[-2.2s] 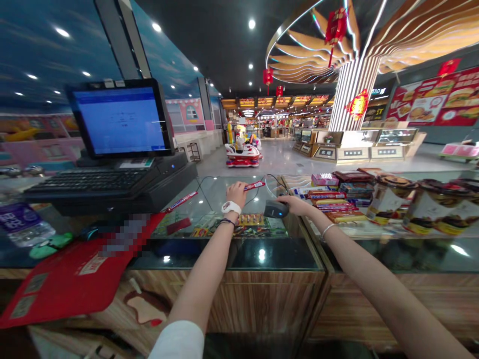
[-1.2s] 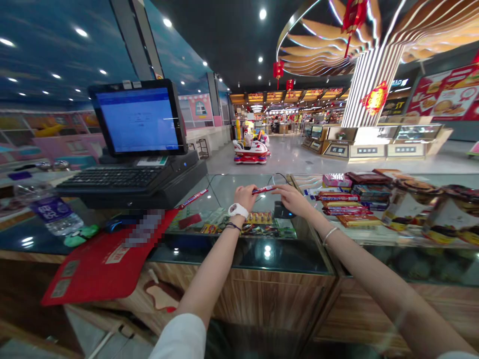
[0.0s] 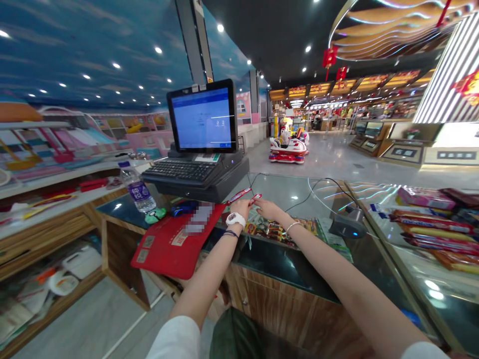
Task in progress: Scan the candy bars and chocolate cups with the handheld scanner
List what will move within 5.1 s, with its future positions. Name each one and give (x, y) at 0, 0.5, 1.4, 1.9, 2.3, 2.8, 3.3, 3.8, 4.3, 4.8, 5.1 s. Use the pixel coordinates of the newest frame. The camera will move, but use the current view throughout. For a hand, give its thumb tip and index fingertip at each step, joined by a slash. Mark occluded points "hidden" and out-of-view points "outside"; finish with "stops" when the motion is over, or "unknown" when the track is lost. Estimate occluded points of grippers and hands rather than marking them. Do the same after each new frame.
red and blue candy bar: (251, 200) (246, 199) (245, 196) (247, 192) (244, 191) (244, 190) stops
left hand: (251, 207)/(251, 208) (245, 212)/(245, 204) (241, 204)/(242, 201) (238, 201)/(241, 196) (236, 200)/(239, 194) (237, 199)/(239, 192) (246, 202)/(247, 192) (287, 210)/(286, 194) (355, 223)/(359, 206) (435, 253)/(445, 237) (418, 234)/(425, 223)
right hand: (257, 210)/(251, 204) (253, 207)/(247, 199) (250, 205)/(243, 197) (249, 205)/(244, 196) (247, 202)/(241, 195) (247, 201)/(241, 193) (253, 203)/(248, 192) (297, 211)/(289, 191) (374, 231)/(366, 204) (440, 240)/(433, 218) (453, 233)/(442, 220)

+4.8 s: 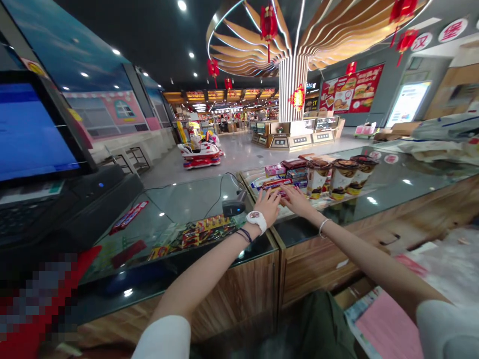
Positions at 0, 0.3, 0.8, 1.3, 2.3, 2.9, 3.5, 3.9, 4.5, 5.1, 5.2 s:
red and blue candy bar: hidden hidden (278, 194) (279, 193) (260, 190) (219, 192) (222, 194) stops
left hand: (279, 208)/(282, 196) (275, 199)/(277, 191) (269, 198)/(273, 197) (269, 198)/(273, 195) (249, 193)/(252, 189) (206, 196)/(208, 191) (210, 199)/(210, 196) (207, 200)/(208, 197) (212, 202)/(212, 197) (215, 201)/(218, 193) (216, 202)/(220, 194)
right hand: (283, 199)/(278, 187) (287, 192)/(283, 186) (289, 192)/(287, 189) (289, 194)/(287, 190) (273, 194)/(267, 189) (232, 189)/(225, 182) (236, 194)/(231, 184) (236, 193)/(233, 191) (237, 192)/(234, 190) (234, 193)/(230, 190) (233, 194)/(228, 191)

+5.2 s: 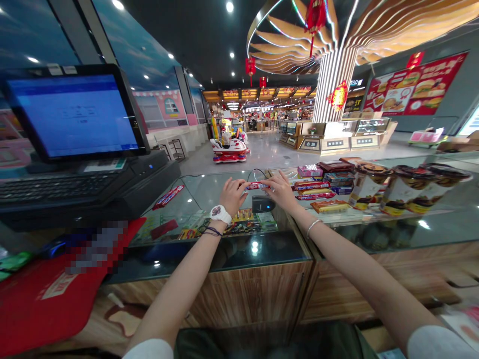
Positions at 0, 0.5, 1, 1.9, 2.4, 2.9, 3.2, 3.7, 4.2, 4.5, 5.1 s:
black handheld barcode scanner: (263, 204) (263, 204) (263, 204) (263, 204) (269, 174) (260, 178) (255, 184) (253, 187) (254, 186) (253, 187) (258, 200)
red and blue candy bar: (253, 186) (251, 187) (241, 188) (238, 189) (236, 187) (232, 188) stops
left hand: (246, 193)/(250, 185) (245, 191)/(249, 187) (236, 191)/(239, 187) (233, 193)/(236, 189) (230, 192)/(234, 188) (226, 192)/(230, 189) (222, 194)/(226, 190) (223, 195)/(226, 190) stops
right hand: (264, 187)/(259, 184) (261, 190)/(255, 184) (281, 197)/(264, 190) (273, 204)/(258, 198) (265, 187)/(266, 180) (262, 185)/(267, 192) (257, 192)/(266, 197) (256, 195)/(264, 199) (256, 196)/(262, 198) (257, 198)/(258, 194) (271, 202)/(255, 193)

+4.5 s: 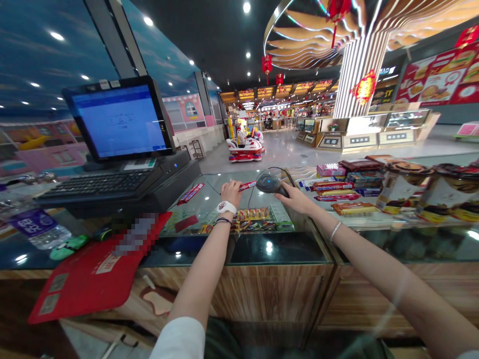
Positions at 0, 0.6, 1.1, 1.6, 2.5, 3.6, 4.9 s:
black handheld barcode scanner: (270, 184) (275, 198) (281, 201) stops
red and blue candy bar: (244, 186) (247, 186) (252, 185) (254, 186) (269, 187) (219, 188) (209, 201)
left hand: (241, 190)/(243, 186) (243, 190)/(245, 186) (248, 190)/(251, 186) (250, 190)/(253, 186) (261, 191)/(264, 186) (212, 196)/(215, 192) (210, 215)/(206, 204)
right hand: (274, 196)/(274, 192) (288, 200)/(271, 191) (291, 202)/(276, 197) (293, 202)/(276, 196) (279, 192)/(272, 184) (237, 187)/(231, 184) (211, 210)/(206, 203)

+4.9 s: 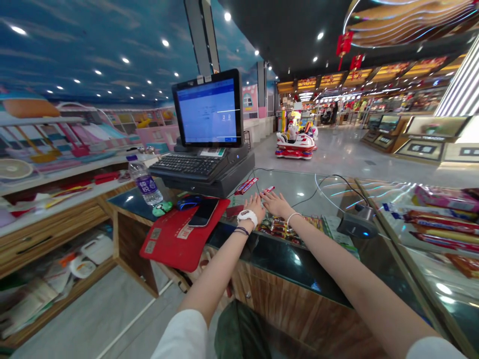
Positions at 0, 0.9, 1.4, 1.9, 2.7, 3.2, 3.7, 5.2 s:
red and blue candy bar: (263, 193) (252, 186) (251, 184) (254, 181) stops
left hand: (262, 207)/(259, 195) (257, 198)/(253, 187) (258, 198)/(254, 186) (260, 199)/(258, 186) (348, 221)/(346, 200) (433, 252)/(437, 229) (446, 235)/(448, 217) (418, 222)/(428, 221)
right hand: (264, 203)/(259, 193) (258, 192)/(251, 185) (258, 193)/(251, 185) (265, 195)/(260, 183) (355, 223)/(346, 198) (438, 247)/(429, 218) (472, 235)/(461, 214) (476, 234)/(467, 214)

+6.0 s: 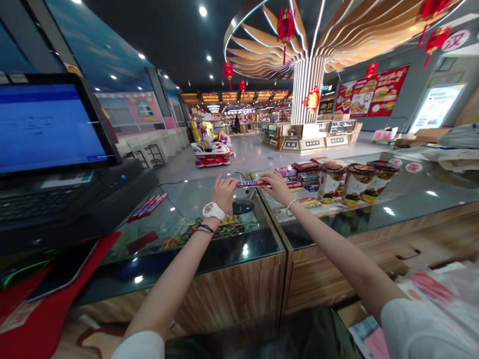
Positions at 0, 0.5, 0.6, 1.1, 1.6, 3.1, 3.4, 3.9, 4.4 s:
red and blue candy bar: (248, 183) (234, 188) (236, 188) (234, 189) (234, 190) (236, 192) (234, 192) (225, 191) (222, 193)
left hand: (235, 187)/(241, 182) (227, 191)/(229, 186) (229, 193)/(232, 188) (225, 193)/(228, 189) (226, 194)/(229, 191) (229, 197)/(234, 192) (227, 196)/(233, 192) (216, 196)/(222, 192) (216, 198)/(221, 193)
right hand: (261, 184)/(256, 180) (242, 188)/(238, 186) (243, 189)/(239, 187) (245, 190)/(241, 185) (246, 190)/(243, 188) (243, 194)/(238, 190) (244, 194)/(238, 187) (259, 198)/(244, 191) (256, 205)/(241, 201)

